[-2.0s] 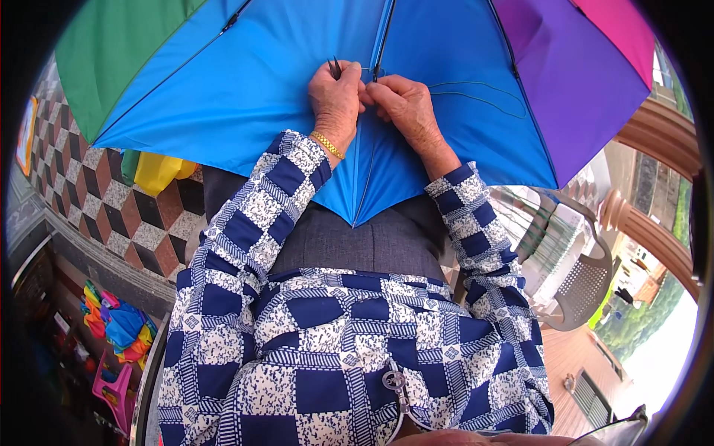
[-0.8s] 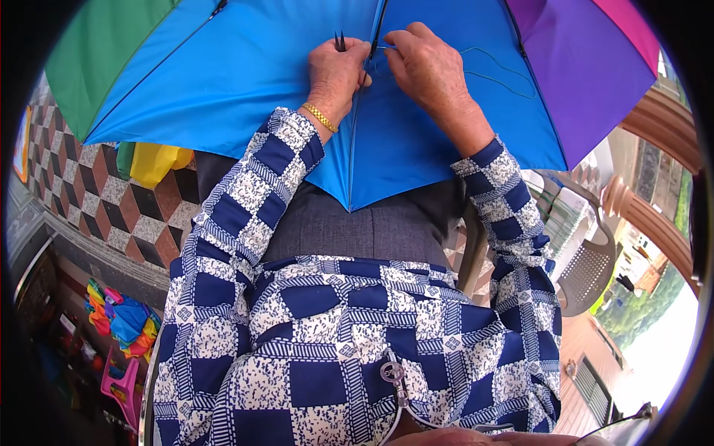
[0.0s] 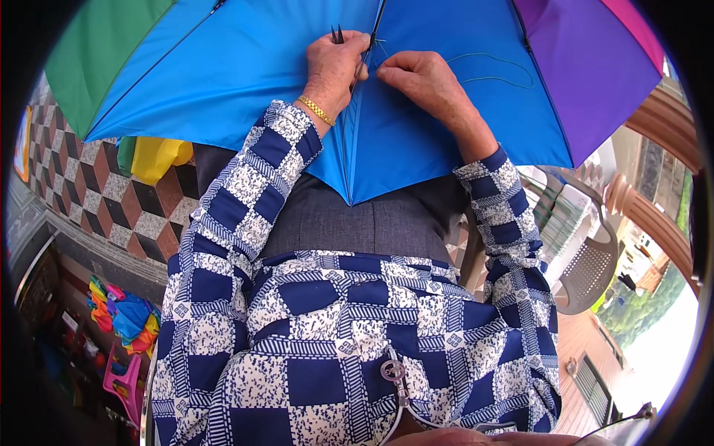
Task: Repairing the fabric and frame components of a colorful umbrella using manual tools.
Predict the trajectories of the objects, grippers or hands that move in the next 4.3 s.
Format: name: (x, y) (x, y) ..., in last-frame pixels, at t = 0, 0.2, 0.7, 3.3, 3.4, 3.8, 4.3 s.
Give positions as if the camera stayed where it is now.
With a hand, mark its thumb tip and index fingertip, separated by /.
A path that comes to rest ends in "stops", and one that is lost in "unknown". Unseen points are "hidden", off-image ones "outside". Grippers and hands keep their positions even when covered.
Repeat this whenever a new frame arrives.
rainbow umbrella: (363, 62) (363, 62) (365, 66) (353, 47) (364, 47) (366, 48) (360, 49)
small black thread snips: (337, 38) (336, 38) (341, 38) (339, 34) (352, 18) (349, 21) (331, 18)
sewing needle with green thread: (377, 42) (377, 41) (379, 40) (520, 60) (471, 65) (377, 45) (459, 54)
left hand: (370, 37)/(367, 41) (368, 36)/(365, 40) (373, 37)/(370, 42) (366, 42)/(359, 38) (374, 34)/(367, 34) (377, 32)/(368, 33) (359, 25)/(350, 31)
right hand: (386, 70)/(385, 66) (399, 55)/(401, 49) (387, 39)/(385, 33) unknown

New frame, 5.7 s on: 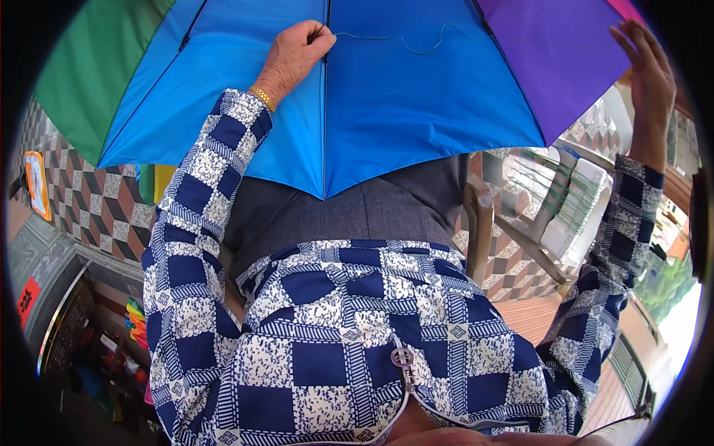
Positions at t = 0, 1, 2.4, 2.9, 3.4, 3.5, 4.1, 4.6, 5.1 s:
rainbow umbrella: (329, 67) (345, 83) (340, 88) (333, 83) (328, 77) (339, 69) (337, 47) (336, 50) (331, 44)
small black thread snips: (312, 37) (305, 33) (338, 53) (333, 53) (321, 52) (327, 51) (328, 54) (333, 53) (320, 49)
sewing needle with green thread: (446, 31) (366, 43) hidden hidden hidden hidden hidden hidden (489, 146)
left hand: (331, 40)/(322, 42) (333, 29)/(332, 36) (345, 62)/(339, 47) (329, 63)/(318, 54) (322, 60)/(309, 50) (327, 63)/(317, 50) (320, 63)/(315, 54) (325, 57)/(314, 60) (319, 57)/(306, 49)
right hand: (599, 15)/(588, 1) (366, 39)/(356, 43) unknown

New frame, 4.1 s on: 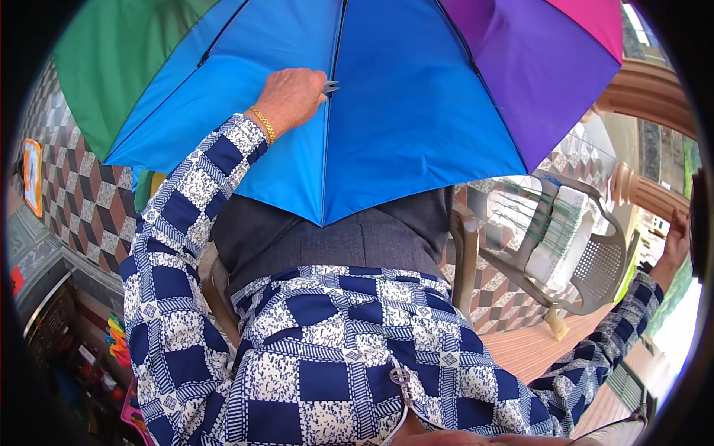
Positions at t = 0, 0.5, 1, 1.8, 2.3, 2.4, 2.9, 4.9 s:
rainbow umbrella: (337, 80) (336, 84) (332, 77) (346, 95) (349, 86) (346, 86) (340, 66) (292, 98)
small black thread snips: (328, 87) (333, 86) (321, 82) (226, 108) (134, 242) (138, 241) (161, 159) (289, 44)
sewing needle with green thread: hidden hidden (472, 173) (447, 226) (349, 218) (325, 226) (316, 179) (337, 43)
left hand: (320, 95)/(316, 86) (325, 90)/(315, 92) (319, 90)/(308, 81) (227, 116)/(213, 104) (135, 222)/(134, 219) (147, 227)/(147, 225) (169, 152)/(152, 137) (312, 41)/(314, 46)
right hand: (685, 219)/(685, 212) (679, 227)/(679, 218) (448, 202)/(442, 183) (455, 225)/(455, 224) (361, 217)/(359, 211) (337, 224)/(334, 216) (327, 180)/(324, 174) (349, 41)/(348, 39)

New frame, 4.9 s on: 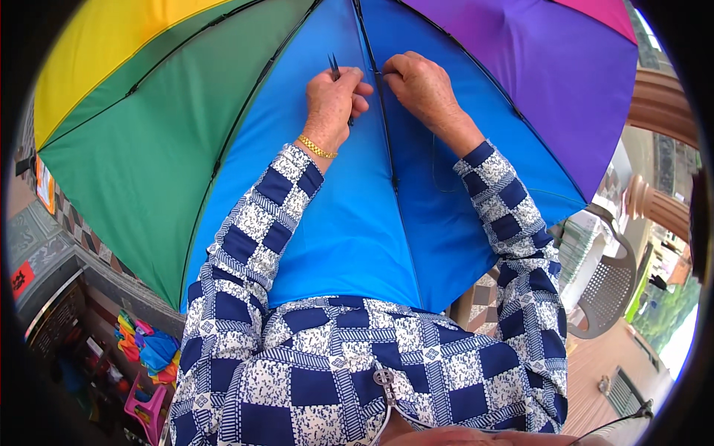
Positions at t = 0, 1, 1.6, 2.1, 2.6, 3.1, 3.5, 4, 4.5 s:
small black thread snips: (335, 70) (336, 66) (335, 67) (337, 67) (325, 75) (329, 81) (344, 70) (321, 90) (348, 69)
sewing needle with green thread: (379, 74) (371, 68) (369, 61) (380, 63) (501, 46) (563, 86) (439, 31) (643, 166) (409, 55)
left hand: (357, 70)/(358, 75) (360, 62)/(357, 70) (357, 57)/(358, 68) (365, 61)/(366, 70) (345, 69)/(349, 77) (348, 77)/(350, 81) (365, 67)/(368, 74) (337, 88)/(339, 94) (372, 65)/(372, 71)
right hand: (392, 73)/(390, 71) (389, 66)/(384, 60) (402, 66)/(401, 56) (390, 65)/(386, 56) (528, 50)/(518, 45) (587, 83)/(583, 76) (445, 40)/(439, 40) (642, 151)/(639, 147) (425, 57)/(422, 54)

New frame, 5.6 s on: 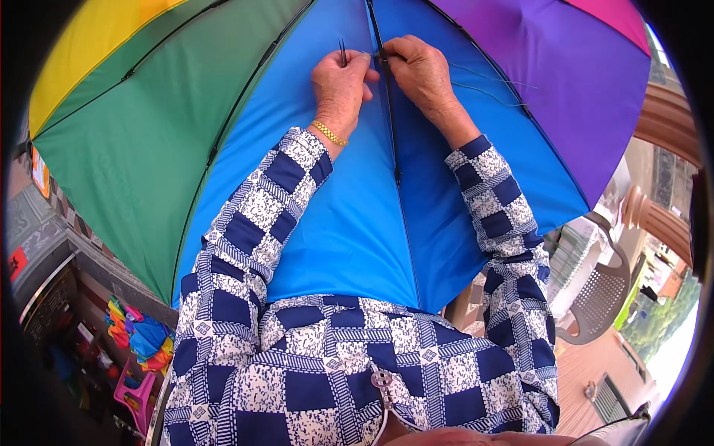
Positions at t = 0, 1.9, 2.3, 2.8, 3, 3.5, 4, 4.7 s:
rainbow umbrella: (340, 123) (329, 122) (333, 126) (333, 127) (337, 126) (351, 102) (358, 107) (414, 120)
small black thread snips: (344, 56) (339, 63) (346, 58) (343, 59) (346, 59) (372, 59) (393, 57) (476, 53)
sewing needle with green thread: (379, 57) (371, 57) (378, 53) (376, 55) (375, 54) (610, 117) (555, 111) (482, 96)
left hand: (367, 56)/(365, 63) (362, 56)/(361, 63) (368, 54)/(367, 62) (367, 56)/(366, 64) (369, 56)/(367, 64) (385, 62)/(370, 52) (394, 57)/(390, 49) (478, 58)/(466, 52)
right hand: (389, 54)/(383, 50) (401, 85)/(395, 82) (395, 59)/(396, 51) (398, 61)/(396, 59) (389, 50)/(384, 48) (627, 122)/(627, 117) unknown

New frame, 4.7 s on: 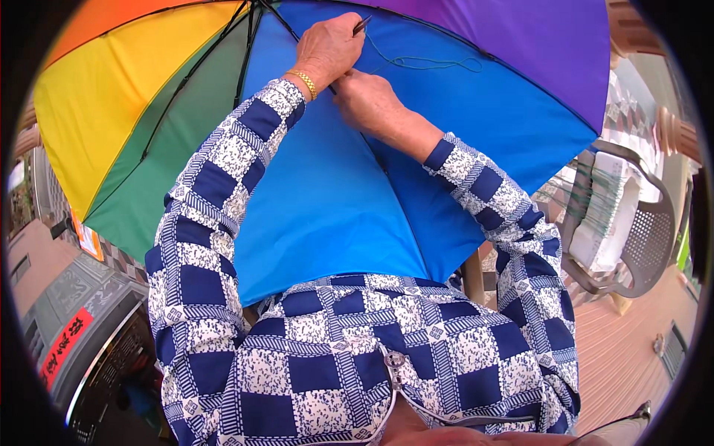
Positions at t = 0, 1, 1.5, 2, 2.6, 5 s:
rainbow umbrella: (324, 111) (304, 119) (299, 124) (306, 124) (316, 120) (312, 128)
small black thread snips: (360, 27) (275, 55) (286, 62) (301, 56) (300, 39) (308, 69)
sewing needle with green thread: (385, 59) (370, 77) (380, 73) (392, 68) (331, 45) hidden
left hand: (362, 31)/(353, 31) (293, 50)/(289, 61) (302, 69)/(287, 76) (308, 63)/(304, 62) (327, 42)/(325, 45) (297, 77)/(291, 79)
right hand: (341, 97)/(337, 86) (384, 84)/(384, 90) unknown

